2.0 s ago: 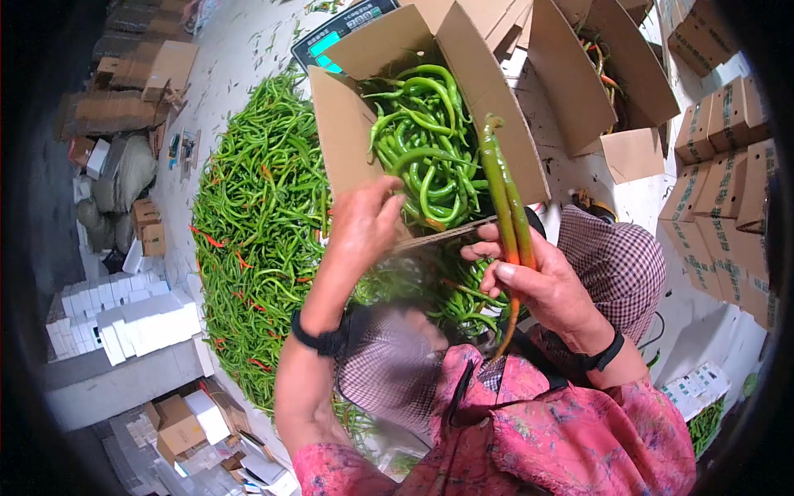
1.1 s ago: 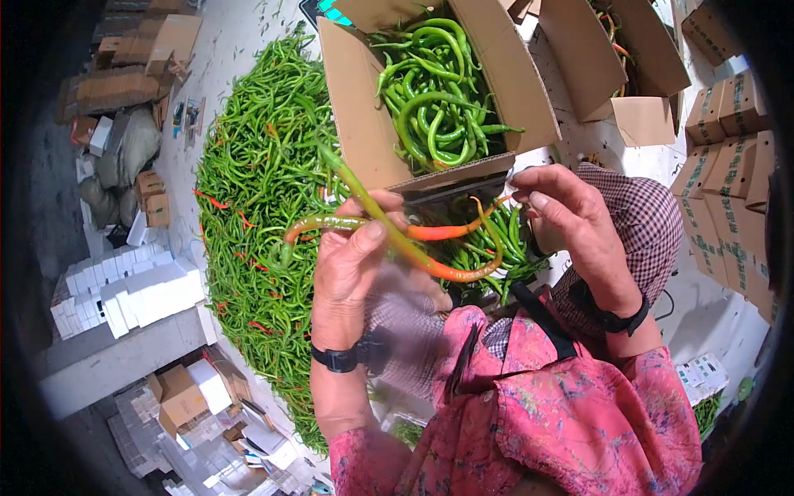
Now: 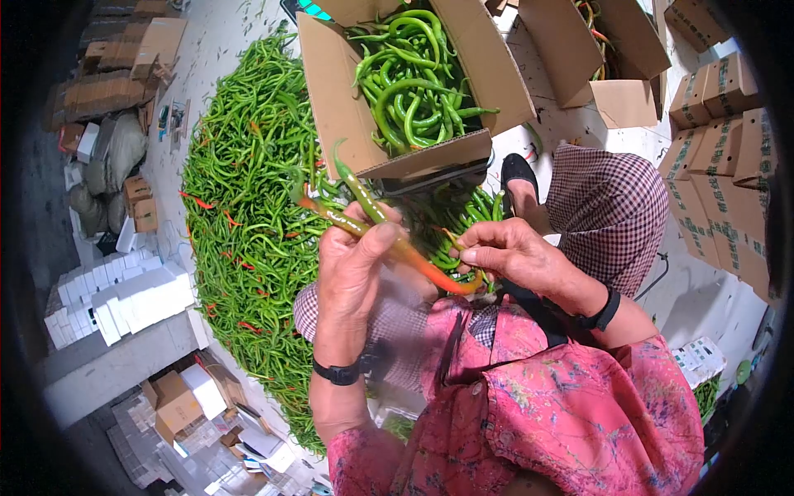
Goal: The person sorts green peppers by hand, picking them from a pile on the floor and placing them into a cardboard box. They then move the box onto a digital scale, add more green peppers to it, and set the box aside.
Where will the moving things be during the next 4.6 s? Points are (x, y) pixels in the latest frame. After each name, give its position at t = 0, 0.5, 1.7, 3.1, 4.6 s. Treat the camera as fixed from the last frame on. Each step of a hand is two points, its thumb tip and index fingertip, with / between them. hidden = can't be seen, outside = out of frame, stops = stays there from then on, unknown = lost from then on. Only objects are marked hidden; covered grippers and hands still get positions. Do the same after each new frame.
pair of red-green peppers: (397, 242) (407, 247) (441, 240) hidden hidden
left hand: (388, 225)/(388, 214) (391, 213)/(392, 211) (312, 289)/(315, 276) (317, 193)/(314, 195) (320, 197)/(316, 210)
right hand: (466, 255)/(456, 259) (466, 266)/(477, 269) (481, 252)/(481, 244) (363, 215)/(368, 218) (336, 201)/(343, 200)

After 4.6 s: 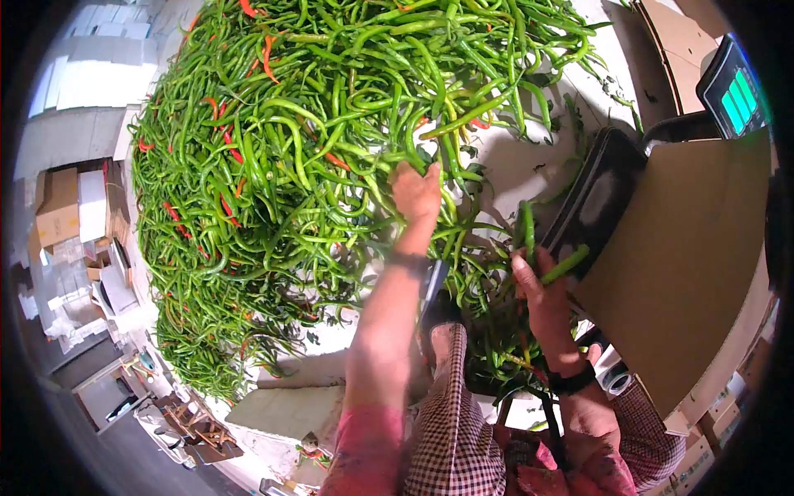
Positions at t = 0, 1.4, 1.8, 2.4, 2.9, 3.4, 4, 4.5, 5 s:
large bunch of green peppers: (536, 248) (568, 269) (565, 280) (536, 281) (555, 296) (554, 320) (546, 320) (554, 354) (552, 352)
hooked green pepper: hidden (456, 190) (460, 191) (487, 247) hidden hidden hidden hidden hidden
left hand: (436, 166)/(409, 170) (441, 230)/(432, 225) (457, 219)/(446, 217) (498, 269)/(499, 259) (542, 319)/(550, 300) (480, 284)/(479, 268) (488, 265)/(485, 250) (459, 241)/(467, 232) (379, 182)/(372, 173)
right hand: (516, 264)/(518, 264) (548, 301)/(552, 278) (546, 314)/(549, 293) (512, 314)/(519, 287) (533, 331)/(540, 305) (541, 354)/(542, 333) (531, 358)/(538, 341) (542, 394)/(542, 378) (538, 393)/(562, 358)

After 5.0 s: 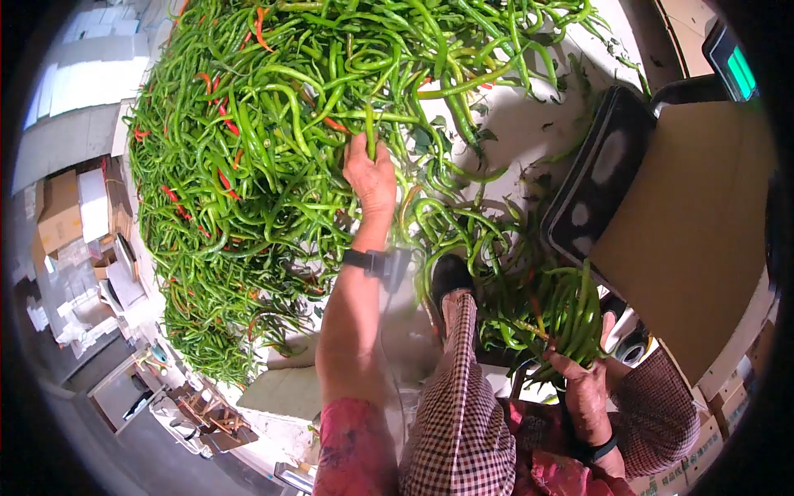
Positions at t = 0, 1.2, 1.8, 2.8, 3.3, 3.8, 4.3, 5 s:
large bunch of green peppers: (571, 316) (569, 306) (573, 300) (597, 376) (602, 411) (617, 407) (624, 393) (603, 403)
small bunch of green peppers: (370, 134) (383, 100) (358, 124) (376, 210) (671, 361) (762, 283) (752, 297) hidden
left hand: (381, 142)/(373, 133) (400, 113)/(384, 112) (383, 138)/(378, 134) (472, 411)/(511, 297) unknown
right hand: (557, 361)/(580, 323) (557, 349)/(593, 311) (562, 340)/(569, 313) (567, 414)/(577, 386) (575, 444)/(595, 414) (592, 439)/(609, 411) (600, 425)/(614, 395) (585, 435)/(605, 409)

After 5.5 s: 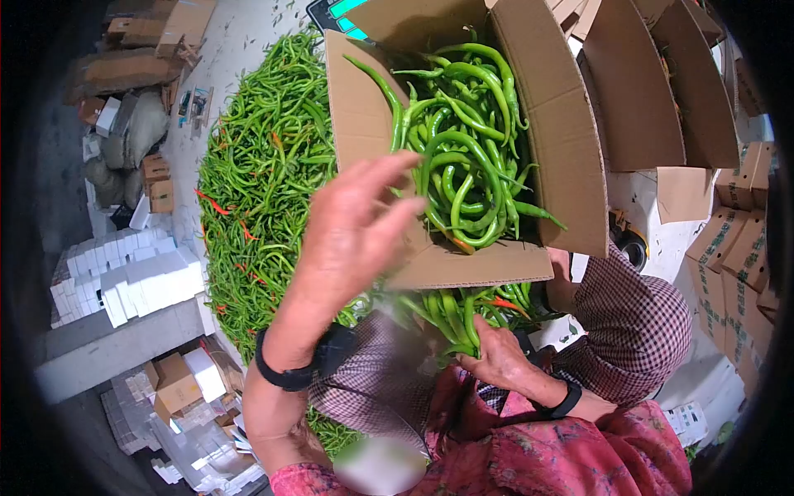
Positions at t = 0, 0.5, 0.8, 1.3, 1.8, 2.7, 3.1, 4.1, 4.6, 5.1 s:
large bunch of green peppers: (455, 320) (460, 317) (458, 317) (460, 321) (457, 325) (449, 348) (459, 339) (441, 345) stops
long green pepper: (396, 112) (396, 112) (418, 106) (424, 98) (399, 140) stops
straight green pepper: hidden hidden hidden hidden hidden (414, 304) (344, 318) (471, 170) stops
left hand: (410, 201)/(414, 158) (426, 204)/(436, 173) (414, 170)/(406, 140) (431, 136)/(411, 131) (353, 120)/(348, 112) (424, 369)/(427, 354) (316, 343)/(331, 315) (448, 359)/(432, 336) (385, 369)/(393, 334) (428, 369)/(428, 338)
right hand: (463, 359)/(473, 329) (464, 351)/(471, 317) (463, 354)/(465, 320) (459, 355)/(466, 324) (454, 363)/(449, 331) (453, 382)/(444, 353) (462, 372)/(454, 353) (458, 378)/(445, 349) (470, 373)/(459, 359) (450, 380)/(442, 360)

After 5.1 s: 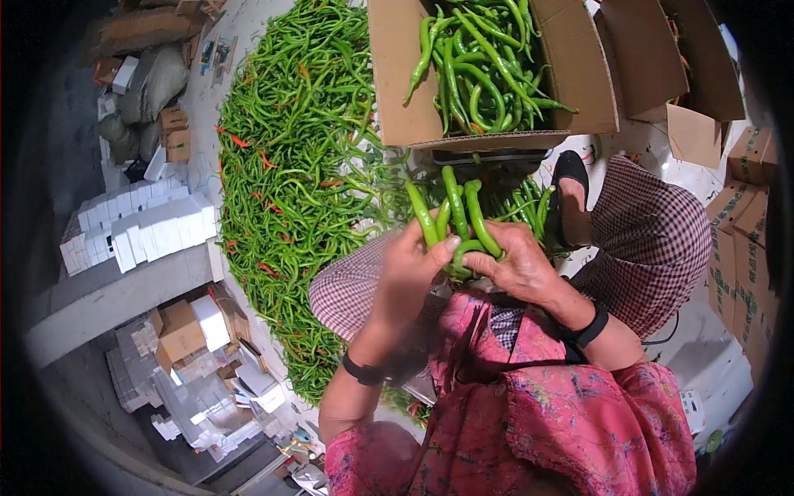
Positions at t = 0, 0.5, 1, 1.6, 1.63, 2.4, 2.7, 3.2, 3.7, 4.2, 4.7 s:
large bunch of green peppers: (457, 221) (509, 202) (501, 215) (487, 211) (483, 213) (484, 233) (500, 248) (460, 234) (455, 257) (436, 254) (506, 152)
pair of curved green peppers: hidden (371, 242) (230, 168) (511, 111) stops
left hand: (445, 238)/(445, 212) (346, 233)/(347, 201) (218, 161)/(196, 126) (441, 208)/(449, 204) (445, 215)/(454, 211) (306, 215)/(337, 193) (416, 248)/(403, 218) (452, 253)/(446, 222) (397, 243)/(396, 219) (302, 266)/(302, 235) (425, 227)/(427, 176)
right hand: (467, 257)/(459, 235) (498, 208)/(490, 200) (491, 234)/(497, 218) (482, 241)/(474, 221) (482, 245)/(474, 224) (490, 238)/(487, 228) (502, 196)/(490, 201) (500, 202)/(475, 191) (497, 219)/(481, 217) (496, 220)/(482, 209) (502, 53)/(494, 68)

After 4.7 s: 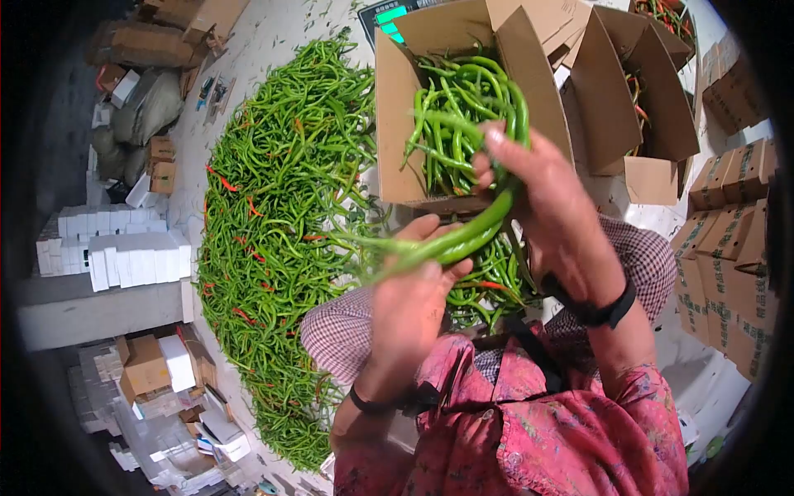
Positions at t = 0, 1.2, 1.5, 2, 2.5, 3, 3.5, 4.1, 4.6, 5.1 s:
open cardboard box of green peppers: (469, 112) (469, 112) (469, 112) (469, 112) (479, 123) (493, 141) (497, 146) (507, 154) stops
large bunch of green peppers: (490, 205) (450, 79) (450, 79) (450, 79) hidden hidden hidden hidden hidden hidden
pair of curved green peppers: (490, 174) (490, 174) (474, 173) (451, 174) hidden hidden hidden hidden hidden hidden
left hand: (429, 262)/(429, 223) (401, 262)/(413, 249) (413, 266)/(423, 251) (356, 284)/(363, 268) (316, 243)/(327, 226) (363, 198)/(367, 183) (350, 199)/(358, 188) (375, 309)/(377, 304) (385, 271)/(376, 265) (342, 218)/(332, 218)
right hand: (493, 131)/(486, 141) (431, 50)/(433, 34) (494, 179)/(498, 166) (487, 139)/(485, 114) (547, 169)/(550, 162) (564, 149)/(563, 159) (579, 143)/(576, 155) (453, 315)/(455, 317) (451, 298)/(455, 295) (452, 286)/(448, 280)

